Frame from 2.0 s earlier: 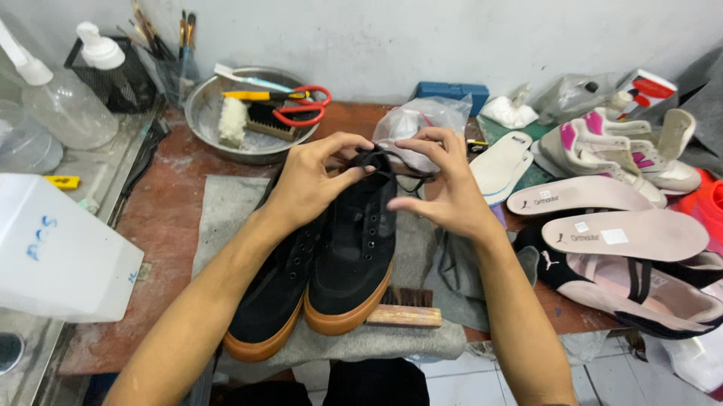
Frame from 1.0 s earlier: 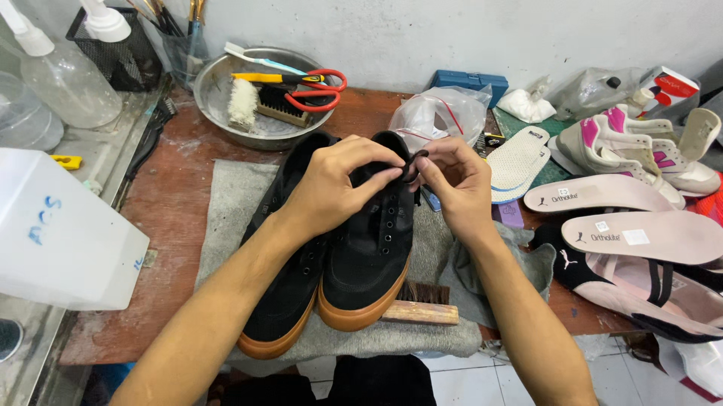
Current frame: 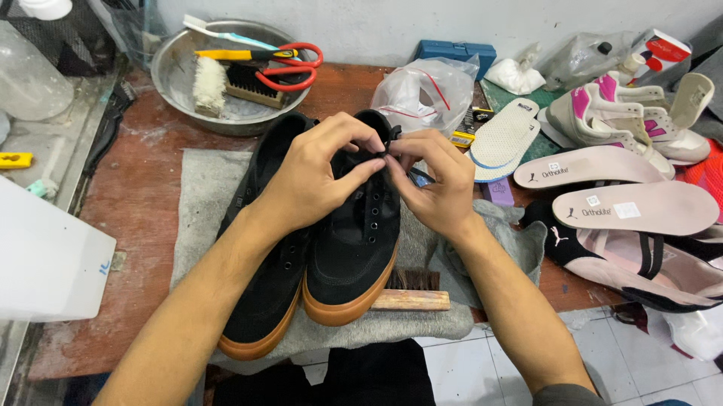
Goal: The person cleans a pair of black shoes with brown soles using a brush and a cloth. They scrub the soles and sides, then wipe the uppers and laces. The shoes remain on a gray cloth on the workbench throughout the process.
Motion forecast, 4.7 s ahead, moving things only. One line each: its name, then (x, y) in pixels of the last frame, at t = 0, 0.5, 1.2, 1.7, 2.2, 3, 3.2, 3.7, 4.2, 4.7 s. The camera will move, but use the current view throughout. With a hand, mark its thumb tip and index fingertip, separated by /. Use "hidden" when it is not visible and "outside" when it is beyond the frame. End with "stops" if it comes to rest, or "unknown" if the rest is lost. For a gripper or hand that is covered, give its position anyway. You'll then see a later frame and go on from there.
black shoelace: (389, 149) (383, 151) (376, 158) (381, 159) (376, 162) stops
left hand: (382, 164)/(382, 152) (375, 159)/(378, 153) (373, 163)/(374, 161) (371, 167)/(372, 163) (371, 170)/(373, 164) (371, 173)/(371, 166) (373, 174)/(372, 165) (371, 174)/(370, 168) (367, 176)/(372, 173) (366, 169)/(373, 168)
right hand: (385, 155)/(388, 154) (386, 161)/(387, 142) (381, 164)/(377, 158) (381, 166)/(387, 163) (377, 174)/(382, 172) stops

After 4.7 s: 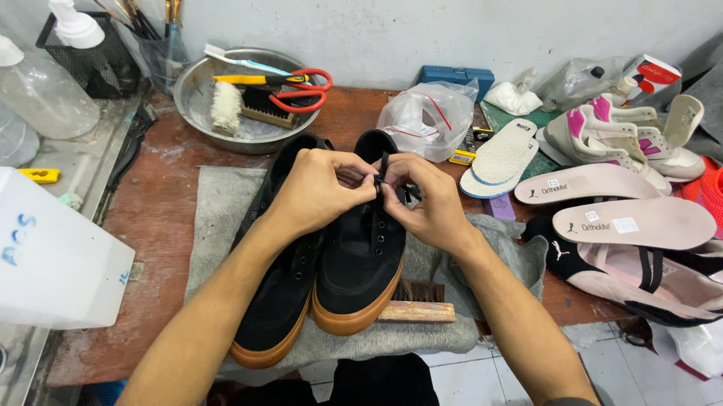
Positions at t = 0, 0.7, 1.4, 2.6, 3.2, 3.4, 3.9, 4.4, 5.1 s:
black shoelace: (381, 178) (380, 173) (380, 170) (386, 154) (388, 165) (391, 168) (392, 166) (385, 172) (388, 175)
left hand: (372, 185)/(378, 183) (374, 183)/(379, 182) (370, 173)/(376, 172) (367, 151)/(364, 147) (381, 166)/(384, 158) (382, 167)/(391, 161) (381, 170)/(382, 167) (377, 172)/(383, 170) (382, 178)/(386, 178)
right hand: (380, 187)/(386, 188) (386, 183)/(391, 183) (393, 181)/(390, 167) (400, 167)/(401, 163) (396, 172)/(396, 167) (393, 173)/(400, 159) (392, 175)/(400, 173) (392, 178)/(392, 176) (389, 183)/(393, 186)

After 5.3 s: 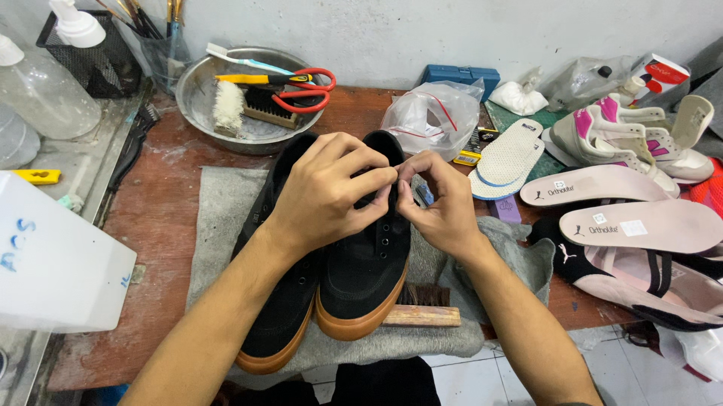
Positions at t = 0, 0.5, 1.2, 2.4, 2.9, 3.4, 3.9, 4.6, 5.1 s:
black shoelace: (395, 178) (395, 182) (395, 181) (391, 182) (390, 186) (399, 184) (399, 179) (390, 186) (393, 158)
left hand: (387, 182)/(394, 182) (386, 184)/(390, 184) (387, 185)/(391, 188) (387, 184)/(384, 182) (386, 183)/(384, 181) (392, 190)/(396, 180) (393, 195)/(396, 181) (391, 195)/(376, 192) (351, 144)/(360, 161)
right hand: (399, 186)/(402, 187) (398, 187)/(397, 182) (397, 190)/(402, 188) (391, 190)/(397, 187) (387, 193)/(394, 188) (396, 188)/(405, 189) (398, 183)/(404, 168) (395, 197)/(404, 188) (426, 173)/(434, 168)

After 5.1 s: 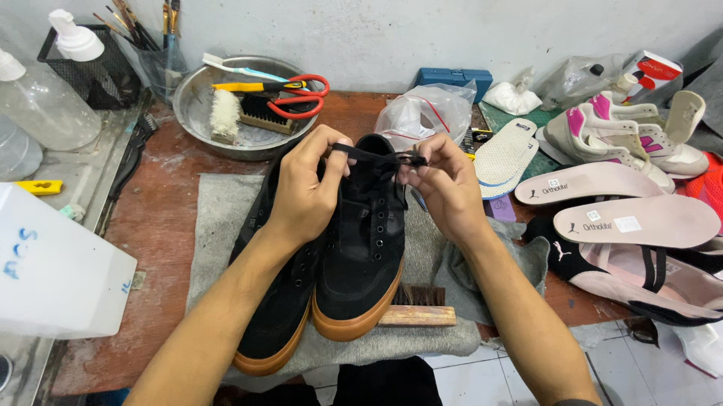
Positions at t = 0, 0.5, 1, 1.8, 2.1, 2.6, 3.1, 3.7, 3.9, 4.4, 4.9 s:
black shoelace: (384, 160) (385, 143) (434, 145) (428, 189) (413, 208) (404, 137) (381, 204) (357, 187) (418, 167) (413, 186) (314, 64)
left hand: (342, 148)/(351, 164) (264, 117)/(297, 130) (332, 135)/(310, 151) (263, 102)/(276, 110) (413, 245)/(412, 204) (306, 123)/(312, 122) (153, 101)/(168, 108) (310, 148)/(316, 145) (285, 167)/(291, 117) (390, 185)/(399, 175) unknown
right hand: (417, 175)/(425, 170) (480, 142)/(472, 139) (573, 119)/(557, 145) (551, 123)/(535, 149) (416, 167)/(416, 171) (511, 129)/(502, 140) (593, 125)/(554, 137) (383, 188)/(385, 198) (458, 142)/(440, 163) (421, 170)/(418, 176) (446, 151)/(440, 164)

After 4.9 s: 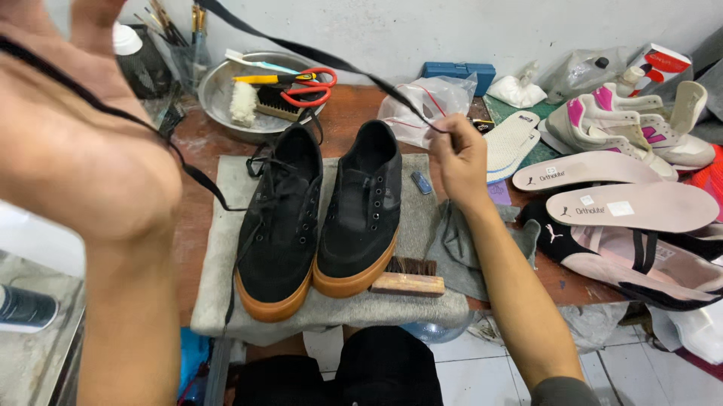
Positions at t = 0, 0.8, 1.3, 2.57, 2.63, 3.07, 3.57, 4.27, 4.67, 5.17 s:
black shoelace: (316, 55) (262, 188) (262, 188) (262, 188) (262, 188) (411, 141) (417, 193) (374, 231) (386, 250) (386, 250)
wooden shoe brush: (408, 279) (429, 266) (413, 186) (423, 221) stops
black sneaker with brown sole: (360, 211) (366, 221) (364, 221) (344, 218) (344, 218) (344, 218) (344, 218) (357, 211) stops
left hand: outside (381, 209)/(386, 190) (373, 211)/(372, 195) (345, 152)/(363, 132) (363, 171)/(383, 149) (263, 112)/(277, 103) (262, 114)/(269, 91) (354, 192)/(357, 173) (366, 231)/(364, 215) (373, 250)/(366, 229)
right hand: (435, 133)/(431, 147) (417, 295)/(418, 257) (414, 209)/(418, 178) (410, 230)/(415, 179) (396, 218)/(410, 147) (593, 188)/(547, 212) unknown

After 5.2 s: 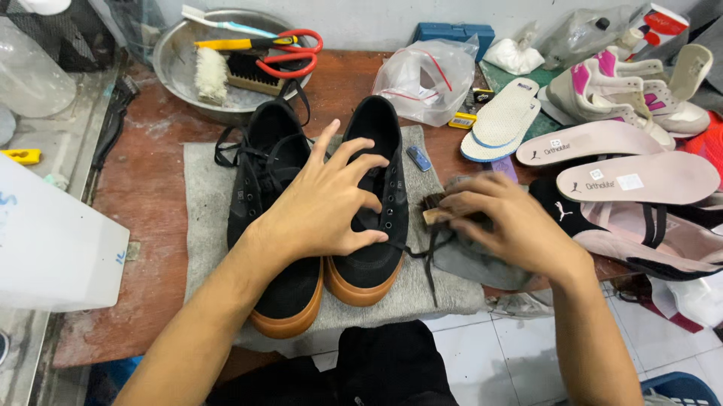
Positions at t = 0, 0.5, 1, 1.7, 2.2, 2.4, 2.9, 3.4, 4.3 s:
black shoelace: (407, 251) (407, 251) (407, 251) (411, 255) (411, 255) (407, 251) (403, 243) (399, 241) (389, 238)
left hand: (384, 241)/(374, 217) (365, 220)/(378, 221) (362, 221)/(373, 220) (371, 219)/(377, 224) (379, 226)/(381, 223) (380, 225)/(384, 223) (382, 225)/(387, 221) (383, 224)/(390, 219) (380, 227)/(384, 222)
right hand: (452, 232)/(442, 212) (448, 236)/(437, 195) (426, 221)/(411, 196) (436, 287)/(437, 290) (430, 229)/(421, 224) (419, 226)/(411, 220) (418, 235)/(413, 228) (415, 242)/(411, 234) (401, 233)/(400, 228)

